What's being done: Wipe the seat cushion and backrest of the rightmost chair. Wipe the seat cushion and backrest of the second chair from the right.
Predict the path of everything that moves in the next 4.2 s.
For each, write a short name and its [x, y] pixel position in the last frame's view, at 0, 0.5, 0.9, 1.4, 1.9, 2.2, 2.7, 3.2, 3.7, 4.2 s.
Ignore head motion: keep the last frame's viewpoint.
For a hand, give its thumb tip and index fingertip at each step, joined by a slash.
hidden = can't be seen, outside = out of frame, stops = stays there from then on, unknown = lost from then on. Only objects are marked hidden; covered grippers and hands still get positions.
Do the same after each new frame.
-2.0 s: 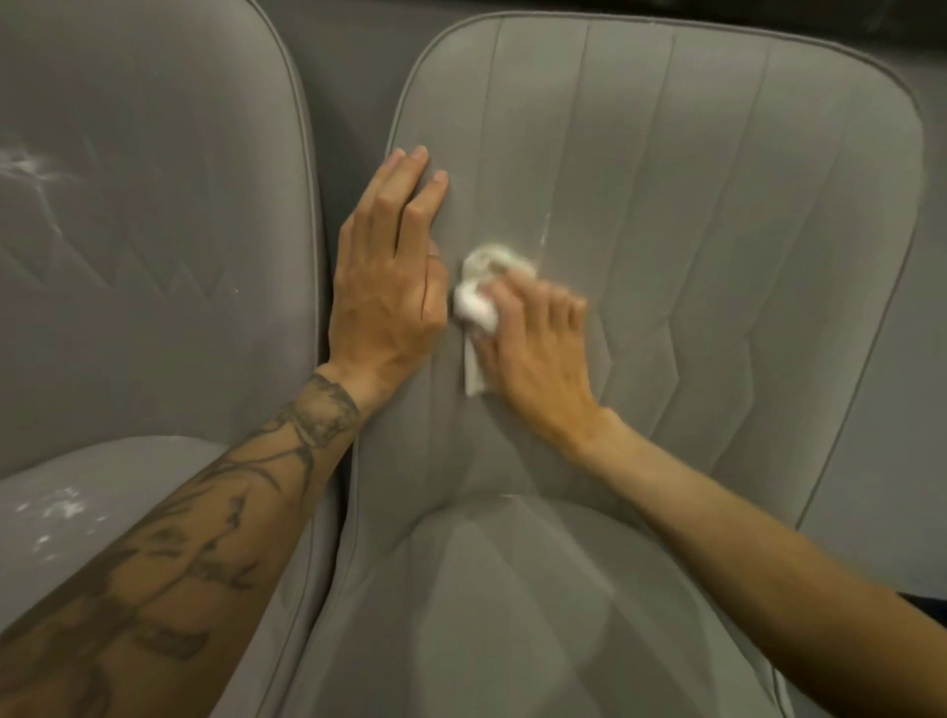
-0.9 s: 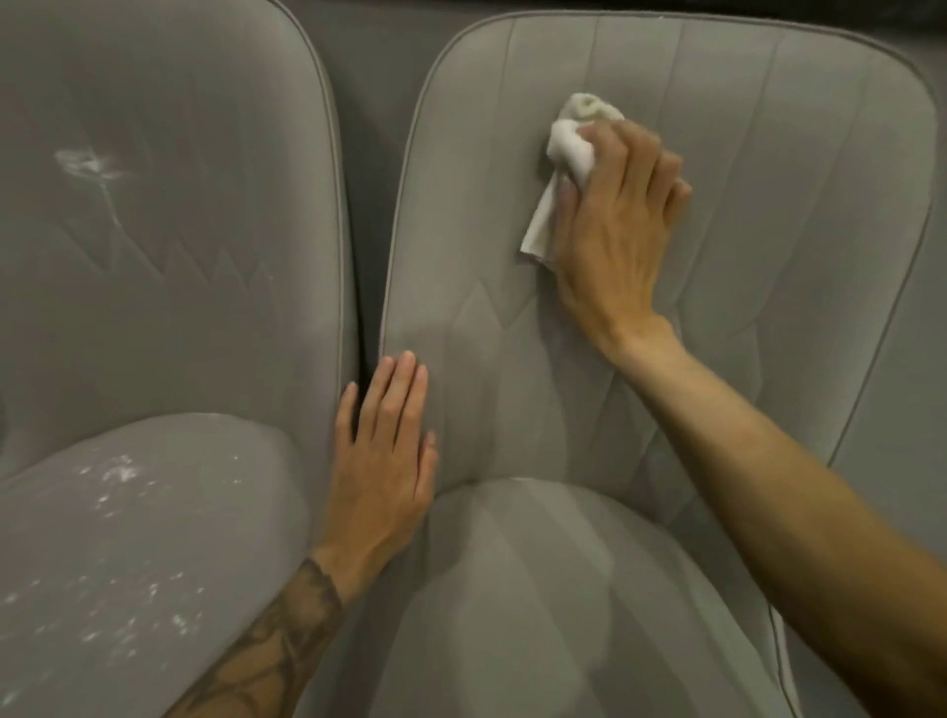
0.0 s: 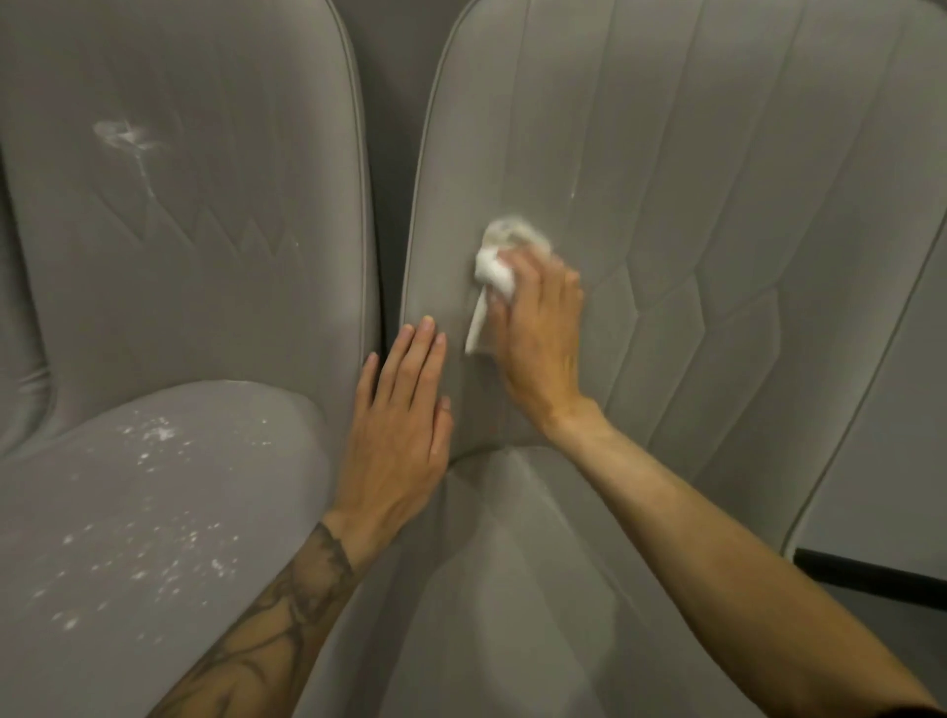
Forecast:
white cleaning cloth: [503, 266] [563, 318] [702, 262] [640, 280] [515, 336] [462, 471] [323, 484] [248, 512] [242, 502] [183, 554]
left hand: [436, 399]/[433, 332] [443, 405]/[435, 336] [446, 404]/[433, 337] [448, 405]/[430, 337] [449, 406]/[432, 338] [439, 444]/[436, 387] [212, 611]/[219, 550] outside [7, 667]/[5, 632] outside
right hand: [498, 288]/[508, 252] [562, 334]/[574, 301] [664, 299]/[707, 245] [623, 317]/[644, 261] [521, 369]/[513, 318] [463, 487]/[440, 451] [344, 468]/[319, 436] [241, 527]/[253, 474] [242, 513]/[251, 460] [166, 579]/[192, 514]

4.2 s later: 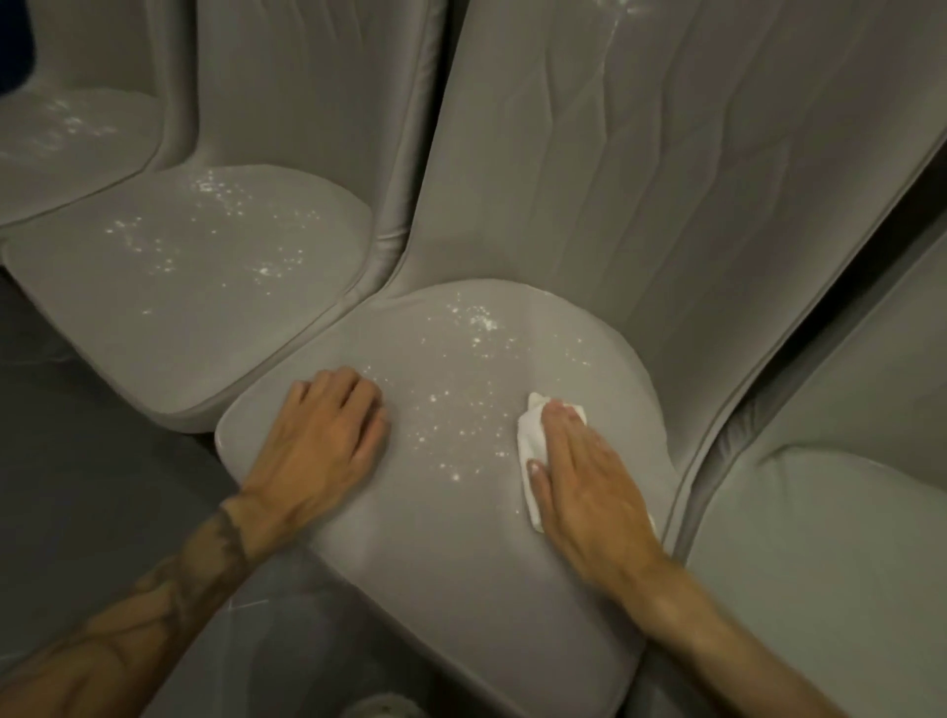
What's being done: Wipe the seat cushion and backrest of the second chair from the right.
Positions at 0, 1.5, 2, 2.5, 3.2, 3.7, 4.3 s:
white cleaning cloth: [545, 449] [547, 385] [585, 351] [492, 348] [496, 315] [434, 328] [442, 318]
left hand: [376, 412]/[369, 418] [363, 410]/[360, 412] [365, 411]/[362, 411] [365, 410]/[362, 412] [364, 409]/[364, 410] [322, 381]/[322, 375] [316, 380]/[319, 375]
right hand: [535, 467]/[548, 413] [549, 385]/[549, 347] [586, 343]/[584, 321] [474, 331]/[478, 322] [486, 301]/[495, 291] [429, 325]/[425, 310] [432, 308]/[434, 296]

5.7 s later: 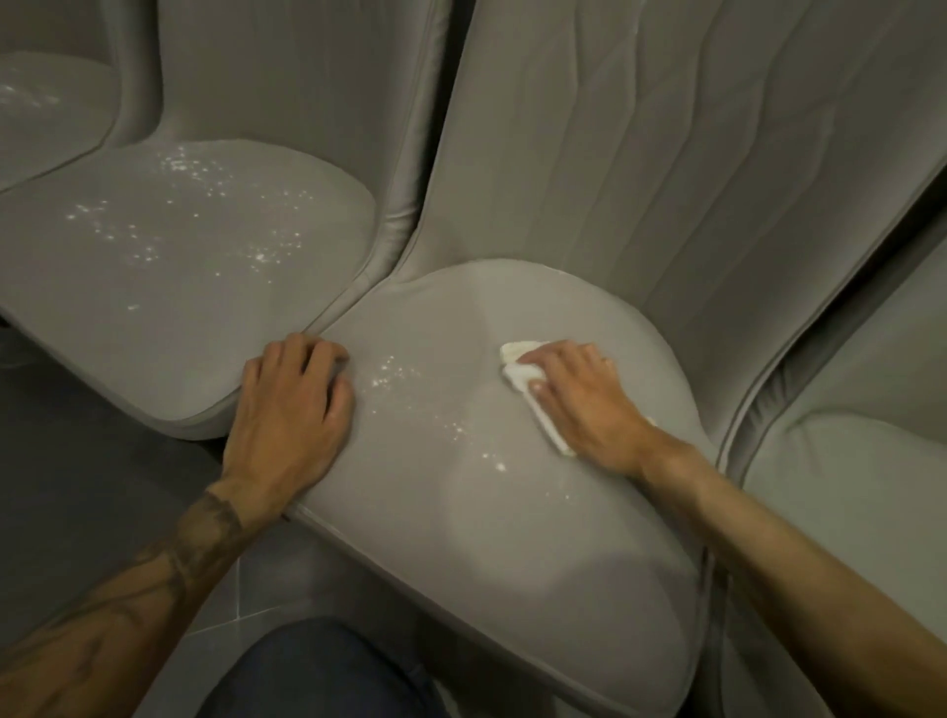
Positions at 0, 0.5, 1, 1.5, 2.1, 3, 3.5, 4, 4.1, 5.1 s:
white cleaning cloth: [533, 383] [548, 421] [504, 487] [491, 518] [503, 412] [369, 377] [372, 373] [574, 320] [566, 309] [514, 278]
left hand: [338, 380]/[338, 367] [338, 382]/[338, 367] [338, 382]/[338, 367] [339, 381]/[337, 369] [334, 382]/[335, 369] [296, 377]/[305, 373] [291, 369]/[302, 370] [305, 359]/[309, 372] [317, 342]/[316, 359] [391, 298]/[386, 312]
right hand: [536, 379]/[524, 362] [545, 414]/[536, 396] [499, 487]/[490, 456] [489, 532]/[483, 483] [492, 404]/[502, 385] [370, 378]/[360, 354] [369, 366]/[368, 340] [576, 319]/[591, 306] [578, 304]/[594, 297] [525, 262]/[534, 260]

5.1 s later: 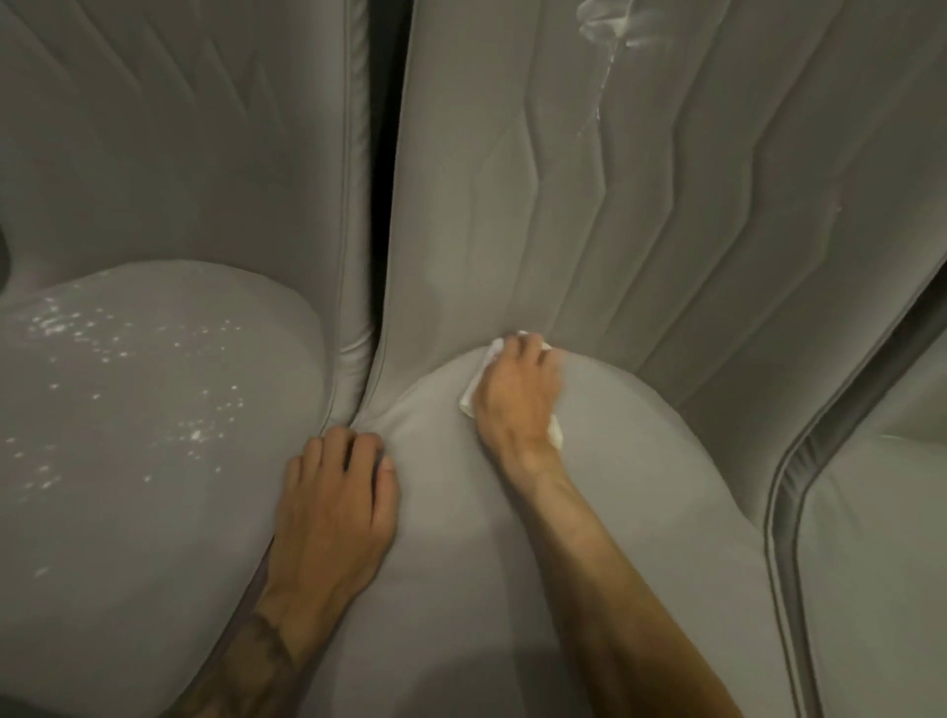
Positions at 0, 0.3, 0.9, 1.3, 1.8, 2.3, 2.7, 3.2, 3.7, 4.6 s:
white cleaning cloth: [497, 376] [587, 387] [659, 442] [510, 395] [511, 374] [625, 352] [724, 243] [735, 142] [712, 116] outside
left hand: [373, 460]/[368, 465] [375, 467]/[366, 468] [370, 469]/[360, 469] [377, 477]/[365, 472] [383, 469]/[369, 445] [400, 454]/[379, 434] [472, 218]/[467, 127] [489, 121]/[487, 18] stops
right hand: [507, 360]/[513, 348] [594, 379]/[597, 359] [672, 451]/[691, 440] [515, 398]/[519, 378] [516, 363]/[519, 339] [643, 340]/[644, 309] [715, 264]/[735, 203] [725, 175]/[737, 110] [701, 157]/[717, 91] outside

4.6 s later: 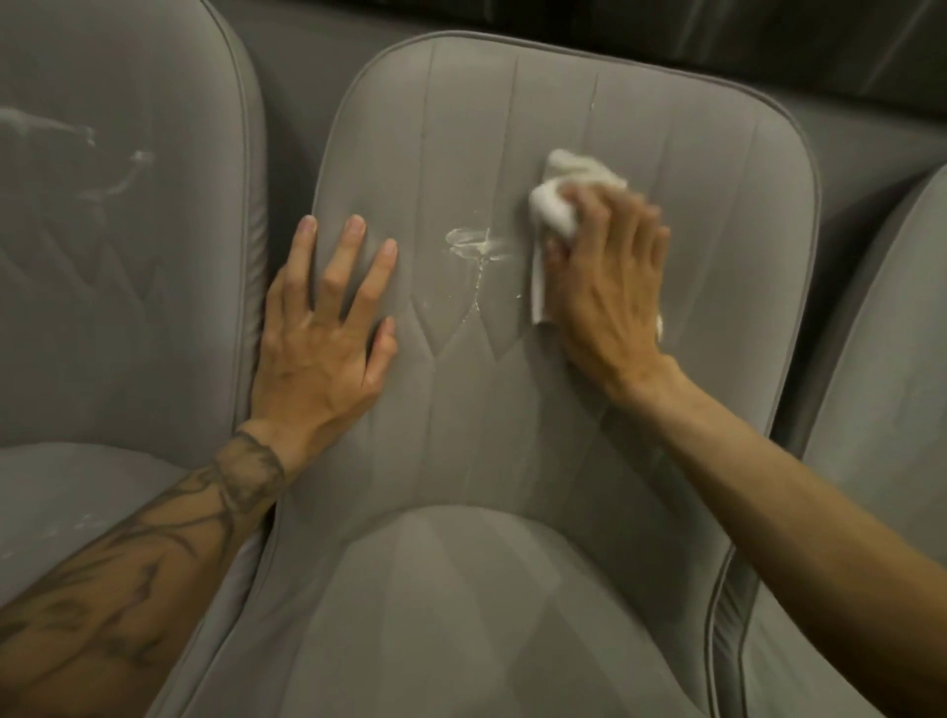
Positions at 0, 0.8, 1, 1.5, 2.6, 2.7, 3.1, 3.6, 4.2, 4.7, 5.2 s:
white cleaning cloth: [568, 212] [647, 149] [523, 228] [535, 221] [435, 298] [499, 224] [500, 193] [482, 260] [624, 297] [663, 346] [471, 230]
right hand: [554, 232]/[576, 192] [628, 151]/[661, 128] [508, 247]/[524, 213] [527, 248]/[545, 208] [436, 319]/[437, 282] [492, 246]/[498, 207] [490, 200]/[509, 174] [470, 283]/[488, 245] [613, 318]/[623, 283] [643, 362]/[669, 332] [460, 253]/[477, 213]

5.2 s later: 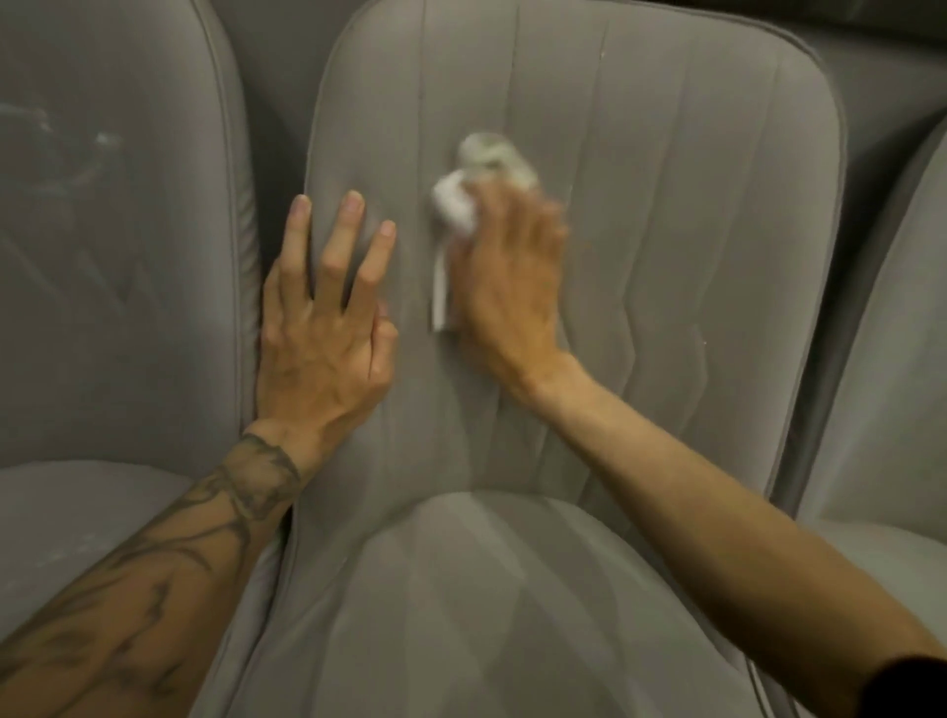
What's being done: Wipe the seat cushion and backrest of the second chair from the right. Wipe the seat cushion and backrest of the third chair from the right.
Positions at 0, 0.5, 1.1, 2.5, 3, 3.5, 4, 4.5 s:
white cleaning cloth: [473, 201] [387, 228] [370, 407] [121, 603] [57, 582] [99, 541] [112, 535] [63, 552]
left hand: [369, 309]/[372, 220] [366, 302]/[360, 247] [291, 544]/[296, 480] outside outside outside outside outside
right hand: [463, 227]/[478, 183] [390, 252]/[392, 216] [362, 421]/[354, 390] [109, 589]/[153, 559] [38, 582]/[87, 561] [87, 535]/[126, 518] [97, 526]/[151, 507] [42, 547]/[96, 531]

